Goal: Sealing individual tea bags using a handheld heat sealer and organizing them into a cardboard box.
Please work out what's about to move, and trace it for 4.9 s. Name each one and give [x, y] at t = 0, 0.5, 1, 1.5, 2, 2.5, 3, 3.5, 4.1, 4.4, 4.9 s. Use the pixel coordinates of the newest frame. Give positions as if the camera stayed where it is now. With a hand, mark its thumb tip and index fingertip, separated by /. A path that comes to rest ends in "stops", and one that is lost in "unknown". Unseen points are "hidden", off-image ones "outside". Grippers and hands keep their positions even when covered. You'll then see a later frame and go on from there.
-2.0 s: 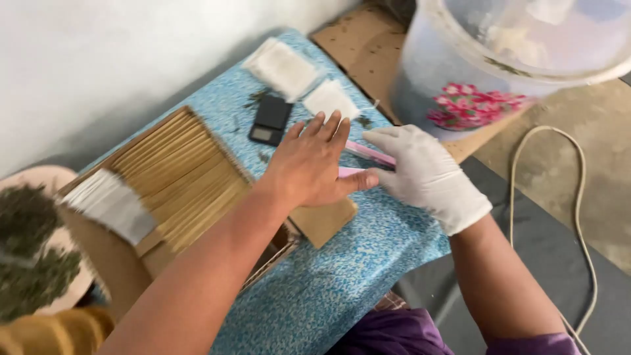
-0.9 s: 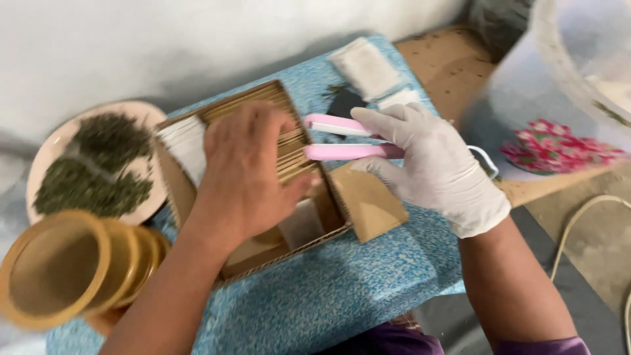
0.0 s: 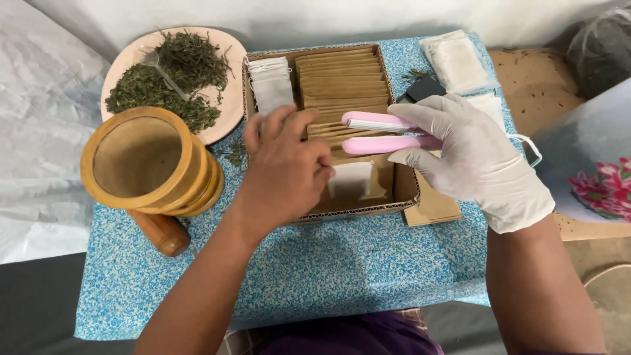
pink handheld heat sealer: [406, 134] [384, 113] [339, 90] [338, 90] [334, 96] [335, 94] [334, 95] [335, 98] [331, 102] stops
white filled tea bag: [349, 180] [294, 134] [294, 112] [294, 112] [294, 113] [295, 115] [297, 118] [298, 120] [300, 124] stops
left hand: [332, 171]/[325, 171] [275, 110]/[278, 105] [266, 91]/[239, 95] [275, 97]/[273, 99] [275, 99]/[258, 94] [278, 101]/[277, 103] [280, 104]/[279, 105] [284, 108]/[280, 106] [294, 112]/[300, 108] [296, 114]/[301, 106] [295, 113]/[302, 112]
right hand: [411, 153]/[392, 109] [371, 137]/[364, 87] [326, 107]/[325, 70] [332, 105]/[333, 70] [326, 114]/[327, 70] [328, 111]/[332, 69] [326, 114]/[332, 69] [328, 114]/[330, 76] [325, 122]/[325, 77] stops

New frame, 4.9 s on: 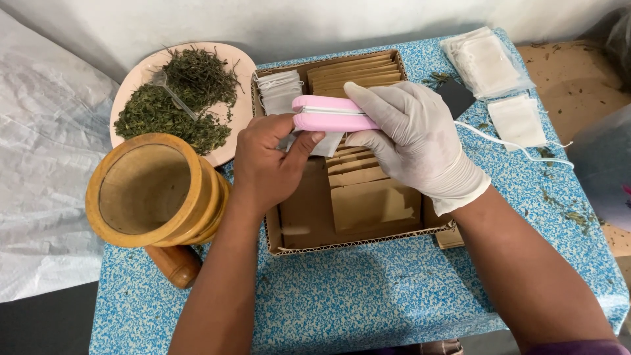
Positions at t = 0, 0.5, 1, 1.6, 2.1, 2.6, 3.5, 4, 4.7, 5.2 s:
pink handheld heat sealer: [357, 114] [356, 112] [349, 104] [347, 93] [347, 90] [347, 90] [347, 90] [349, 96] stops
white filled tea bag: [325, 141] [325, 139] [307, 127] [296, 119] [298, 118] [298, 119] [300, 119] [301, 122] stops
left hand: [317, 129]/[324, 127] [333, 116]/[324, 97] [292, 96]/[300, 98] [276, 88]/[289, 92] [278, 87]/[289, 92] [276, 88]/[289, 91] [280, 88]/[291, 93] [283, 92]/[295, 92] [284, 93]/[297, 96] [284, 94]/[296, 98]
right hand: [350, 134]/[351, 86] [353, 131]/[350, 84] [350, 118]/[365, 75] [358, 106]/[372, 58] [363, 100]/[377, 58] [364, 97]/[386, 62] [365, 97]/[386, 66] [358, 104]/[362, 72] [366, 104]/[361, 76] [366, 104]/[361, 77]

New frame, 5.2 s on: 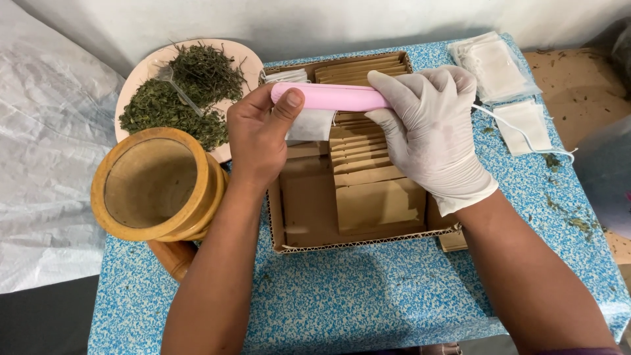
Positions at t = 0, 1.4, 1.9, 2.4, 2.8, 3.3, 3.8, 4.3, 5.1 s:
white filled tea bag: [312, 123] [309, 135] stops
left hand: [295, 92]/[305, 97] [296, 104]/[290, 119] stops

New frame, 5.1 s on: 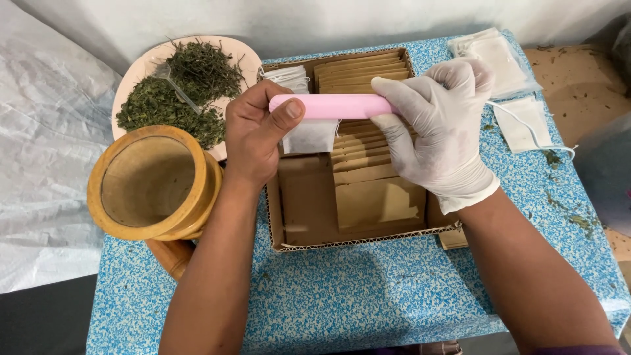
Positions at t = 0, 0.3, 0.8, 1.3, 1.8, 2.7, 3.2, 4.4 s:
pink handheld heat sealer: [360, 106] [359, 106] [360, 106] [390, 100] [444, 98] [433, 99] [505, 89] [571, 197]
white filled tea bag: [311, 133] [310, 132] [311, 132] [335, 128] [386, 129] [378, 132] [383, 135] [383, 135]
left hand: [297, 101]/[290, 118] [296, 101]/[289, 118] [296, 102]/[288, 117] [332, 100]/[314, 116] [386, 98]/[339, 123] [380, 107]/[335, 137] [438, 89]/[432, 47] [500, 182]/[498, 143]
right hand: [379, 109]/[377, 81] [379, 108]/[375, 81] [379, 108]/[375, 81] [406, 107]/[402, 83] [452, 106]/[447, 90] [441, 118]/[437, 89] [497, 123]/[520, 81] [551, 216]/[579, 189]

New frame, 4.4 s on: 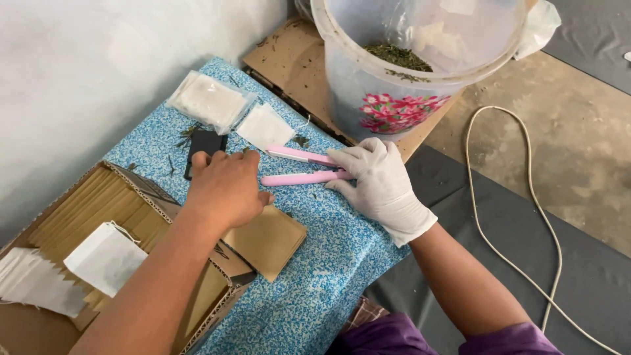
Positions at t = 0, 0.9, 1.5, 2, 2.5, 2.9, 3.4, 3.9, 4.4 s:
pink handheld heat sealer: [320, 169] [212, 263] stops
brown paper sachet envelope: [264, 237] [246, 213] [220, 203] [153, 225] [15, 325] outside outside outside outside
left hand: [270, 197]/[252, 164] [235, 186]/[239, 175] [205, 190]/[193, 172] [140, 214]/[110, 196] [118, 317]/outside [87, 323]/outside outside outside [89, 331]/outside
right hand: [327, 186]/[326, 154] [283, 214]/[279, 183] [255, 205]/[250, 178] [192, 202]/[174, 157] [58, 273]/[19, 257] [26, 282]/outside [22, 285]/outside [25, 304]/[9, 228] [33, 281]/outside

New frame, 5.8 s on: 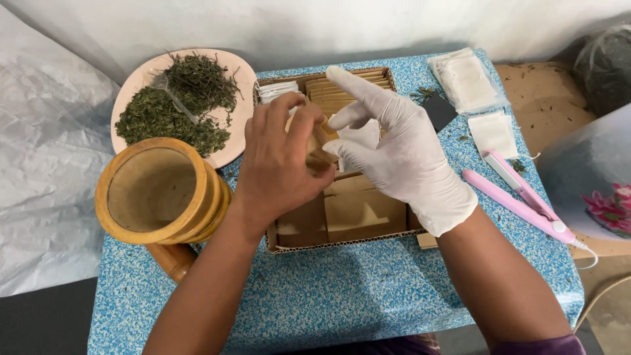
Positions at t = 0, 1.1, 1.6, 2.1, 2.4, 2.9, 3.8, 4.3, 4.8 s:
brown paper sachet envelope: [318, 143] [317, 144] [312, 133] stops
left hand: [323, 155]/[316, 121] [332, 164]/[319, 106] [336, 158]/[305, 92] [342, 166]/[305, 89] [335, 168]/[307, 98] [342, 163]/[307, 97] [345, 163]/[296, 88] [342, 167]/[299, 94] [341, 172]/[299, 97]
right hand: [331, 144]/[333, 73] [339, 148]/[324, 61] [331, 136]/[331, 54] [328, 141]/[328, 62] [319, 157]/[321, 60] [330, 144]/[328, 55] [331, 144]/[331, 56] [345, 127]/[338, 53] [357, 131]/[352, 81]

